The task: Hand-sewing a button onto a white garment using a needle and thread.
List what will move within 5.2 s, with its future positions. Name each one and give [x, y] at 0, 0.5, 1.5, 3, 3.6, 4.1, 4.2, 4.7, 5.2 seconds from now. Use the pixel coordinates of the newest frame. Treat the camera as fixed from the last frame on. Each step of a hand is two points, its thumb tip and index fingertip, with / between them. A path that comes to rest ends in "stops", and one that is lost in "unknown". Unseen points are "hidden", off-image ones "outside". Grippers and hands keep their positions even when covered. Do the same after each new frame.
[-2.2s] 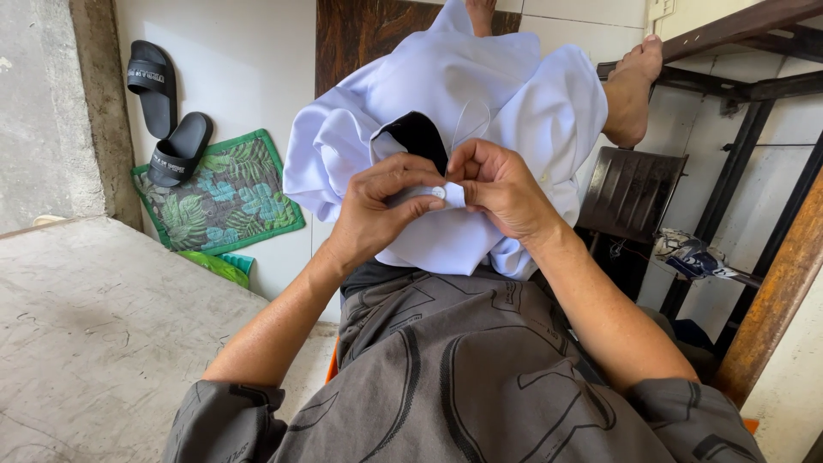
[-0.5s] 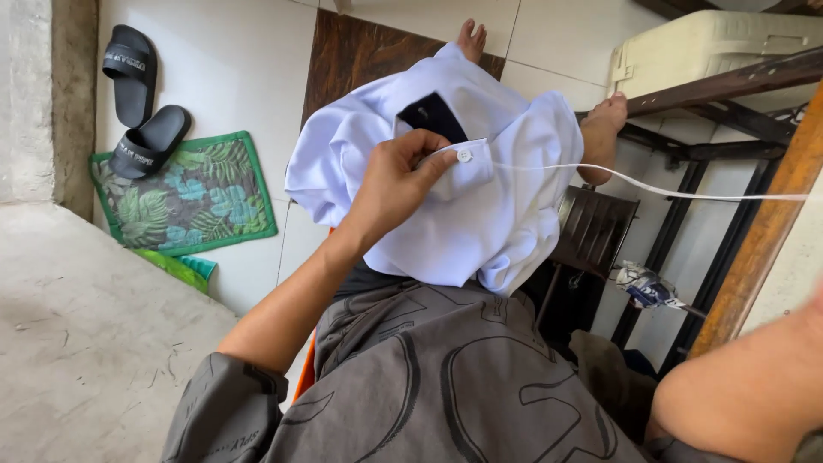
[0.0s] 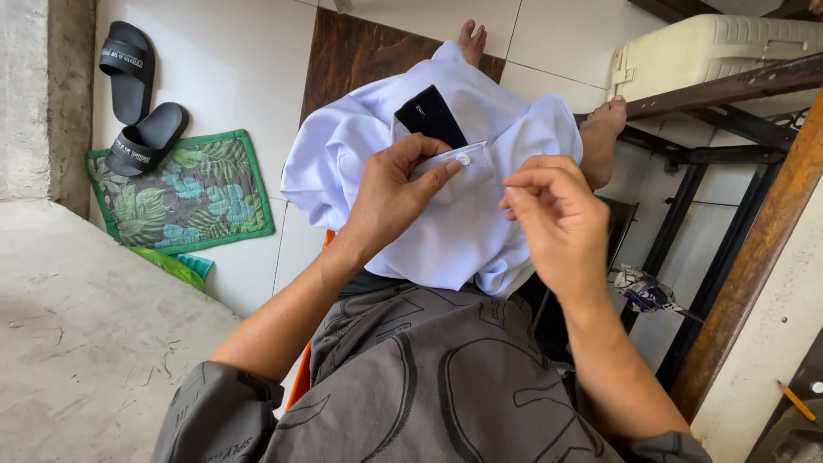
white shirt with dark-lined cuff: [435, 174] [436, 168] [443, 159] [465, 161] [480, 155] [481, 157] [478, 157] [463, 161] [460, 159]
sewing needle with white thread: [502, 188] [473, 176] [466, 175] [468, 243] [468, 241] [468, 242] [467, 242] [469, 230] [465, 229]
small white button: [463, 159] [464, 160] hidden hidden hidden hidden hidden [462, 233] [458, 232]
left hand: [454, 168]/[448, 159] [458, 167]/[452, 152] [454, 176]/[473, 180] [449, 229]/[460, 240] [446, 225]/[460, 243] [453, 229]/[465, 237] [456, 233]/[464, 233] [460, 238]/[467, 224] [458, 237]/[462, 224]
right hand: [510, 185]/[507, 182] [480, 181]/[480, 181] [477, 188]/[474, 191] [491, 230]/[477, 239] [490, 230]/[478, 239] [490, 232]/[477, 241] [489, 233]/[476, 240] [476, 239]/[468, 240] [469, 238]/[466, 242]

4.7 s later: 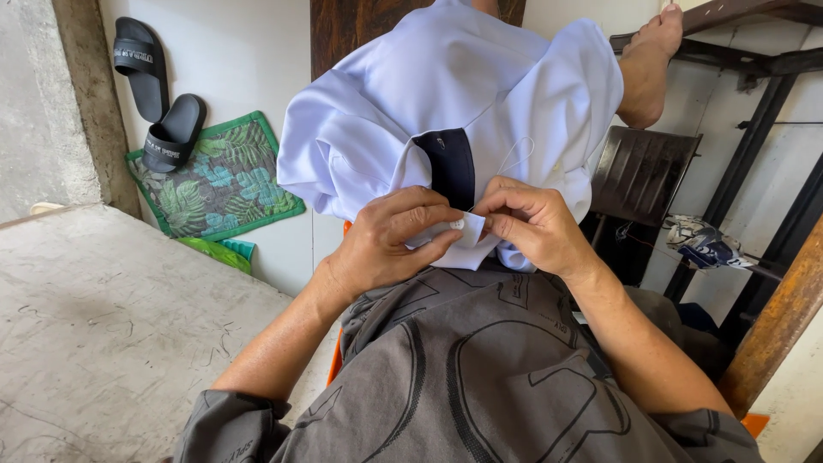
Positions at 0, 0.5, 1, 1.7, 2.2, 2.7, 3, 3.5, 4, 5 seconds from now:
white shirt with dark-lined cuff: [450, 135] [448, 133] [450, 131] [452, 128] [450, 127] [449, 131] [439, 144] [436, 162] [436, 164] [445, 122]
sewing needle with white thread: [471, 211] [468, 210] [467, 210] [464, 205] [474, 198] [468, 200] [433, 252] [415, 273] [415, 276] hidden
small white button: [457, 224] [453, 221] [452, 221] [452, 213] [452, 205] [450, 214] hidden hidden hidden [485, 172]
left hand: [455, 229]/[460, 214] [455, 227]/[457, 212] [456, 226]/[456, 214] [453, 217]/[457, 210] [453, 211]/[453, 194] [456, 219]/[452, 200] [419, 255]/[423, 259] [387, 270]/[401, 277] [388, 274]/[404, 278] [479, 185]/[480, 148]
right hand: [481, 221]/[471, 223] [473, 220]/[470, 225] [476, 217]/[473, 224] [470, 212]/[464, 213] [467, 213]/[464, 216] [471, 208]/[463, 209] [451, 237]/[441, 241] [435, 260]/[428, 271] [437, 263]/[425, 277] [500, 167]/[500, 148]

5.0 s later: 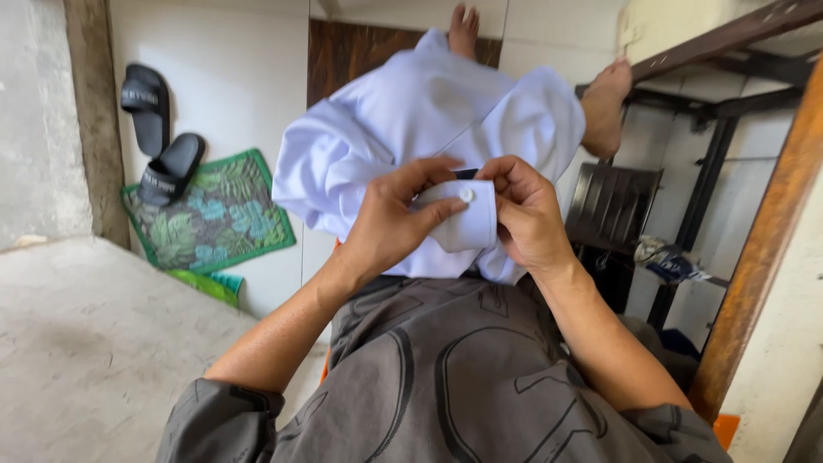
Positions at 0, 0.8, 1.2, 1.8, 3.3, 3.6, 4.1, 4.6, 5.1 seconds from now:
white shirt with dark-lined cuff: [431, 154] [419, 174] [412, 171] [418, 168] [431, 145] [431, 165] [427, 178] [418, 167] [443, 161]
sewing needle with white thread: hidden [586, 143] [521, 148] [463, 152] [471, 174] [465, 175] [742, 66] [529, 131] [428, 278]
small white button: [465, 195] [451, 138] [456, 130] [454, 137] hidden hidden [445, 186] [442, 189] hidden
left hand: [460, 206]/[461, 175] [448, 148]/[448, 142] [449, 143]/[450, 135] [442, 142]/[444, 135] [450, 167]/[471, 170] [463, 180]/[480, 186] [437, 191]/[439, 186] [434, 196]/[433, 180] [407, 259]/[422, 272]
right hand: [479, 193]/[479, 177] [642, 99]/[628, 97] unknown

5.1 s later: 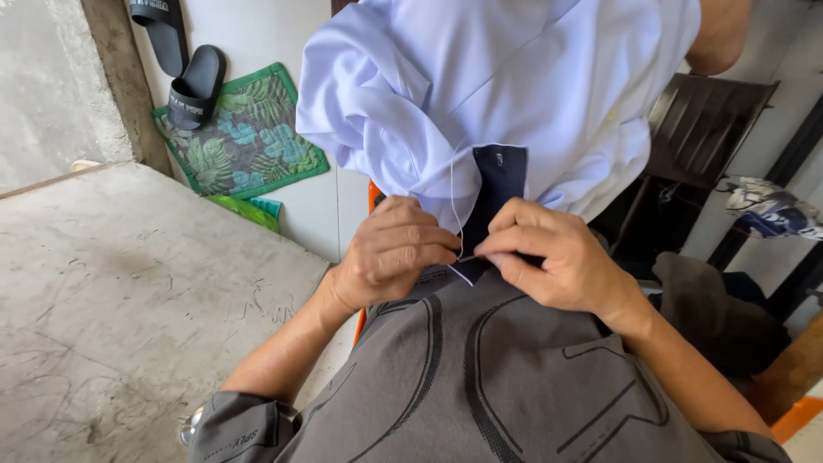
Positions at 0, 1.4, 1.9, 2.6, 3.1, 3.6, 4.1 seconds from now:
white shirt with dark-lined cuff: [495, 109] [501, 113] [493, 108] [478, 96] [472, 96] stops
sewing needle with white thread: [468, 258] [488, 240] [481, 228] [511, 89] [498, 70] outside [501, 62]
small white button: hidden [464, 244] [470, 242] hidden hidden [460, 31] [484, 43]
left hand: [443, 242]/[460, 255] [462, 251]/[467, 239] [469, 251]/[474, 233] [504, 101]/[496, 65] [497, 87]/[480, 52] [447, 48]/[443, 31] [476, 56]/[466, 36]
right hand: [493, 244]/[482, 251] [493, 242]/[480, 245] [489, 240]/[480, 240] [520, 82]/[512, 89] [503, 68]/[504, 62] outside [513, 68]/[504, 61]

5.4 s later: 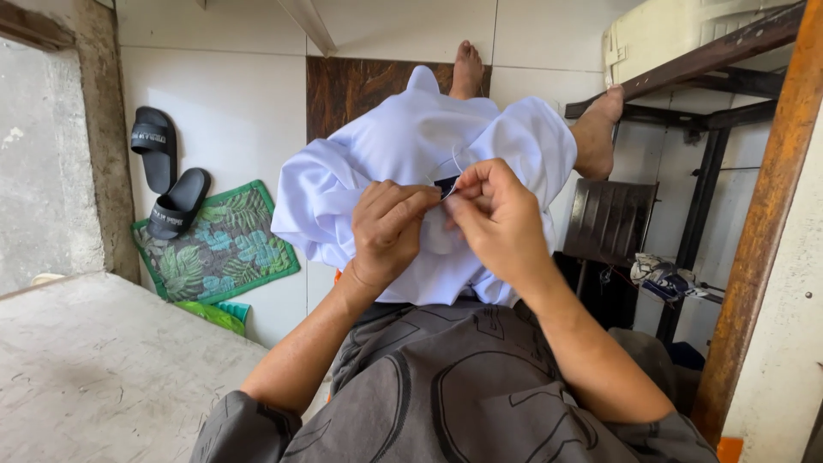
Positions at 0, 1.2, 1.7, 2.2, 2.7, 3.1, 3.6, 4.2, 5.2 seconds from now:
white shirt with dark-lined cuff: [424, 180] [419, 198] [413, 193] [433, 206] [432, 208] [435, 208] [432, 210] [416, 204] [418, 210]
sewing needle with white thread: [449, 193] [601, 104] [466, 190] [422, 316] [421, 318] [421, 316] [432, 304] [431, 287] [428, 314]
small white button: hidden [419, 203] [426, 221] hidden hidden hidden hidden [408, 302] hidden
left hand: [429, 193]/[443, 197] [411, 208]/[411, 199] [425, 229]/[419, 218] [401, 314]/[413, 318] [398, 315]/[410, 319] [401, 314]/[411, 319] [407, 304]/[412, 305] [411, 303]/[407, 293] [397, 310]/[405, 312]
right hand: [457, 195]/[462, 187] [657, 50]/[653, 49] [486, 178]/[479, 175] [446, 306]/[434, 311] [444, 306]/[434, 316] [444, 304]/[435, 314] stops

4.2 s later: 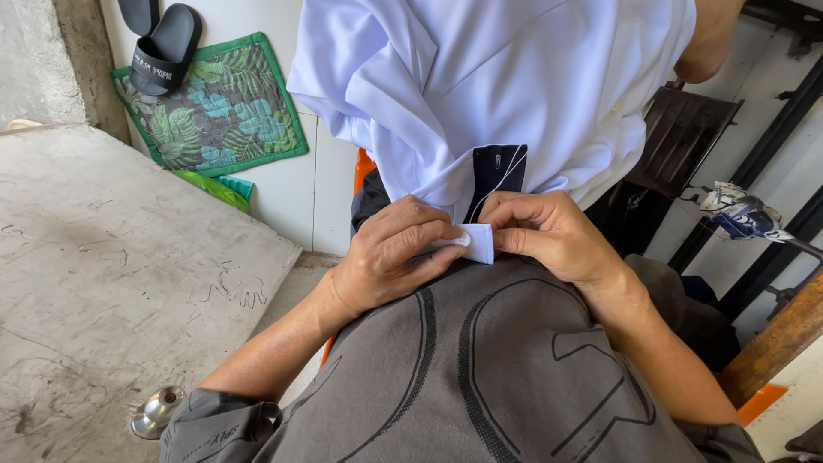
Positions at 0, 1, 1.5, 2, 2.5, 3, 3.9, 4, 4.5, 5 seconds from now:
white shirt with dark-lined cuff: [489, 103] [500, 112] [506, 117] [518, 117] [522, 90] [539, 60] [511, 85] [498, 98] [513, 86] [509, 87]
sewing needle with white thread: [484, 219] [480, 254] [475, 267] [478, 264] [540, 187] [553, 136] outside outside outside [515, 27]
small white button: [462, 239] hidden hidden hidden [547, 223] [563, 123] outside outside outside outside
left hand: [464, 241]/[463, 228] [448, 250]/[458, 254] [444, 259]/[461, 270] [451, 247]/[468, 254] [543, 229]/[556, 208] [562, 150]/[561, 114] [498, 6]/outside [485, 9]/outside [491, 11]/outside [485, 16]/outside
right hand: [489, 240]/[483, 245] [499, 245]/[489, 250] [508, 250]/[492, 267] [506, 252]/[491, 267] [544, 221]/[544, 219] [560, 135]/[555, 123] outside outside outside [526, 50]/[517, 48]

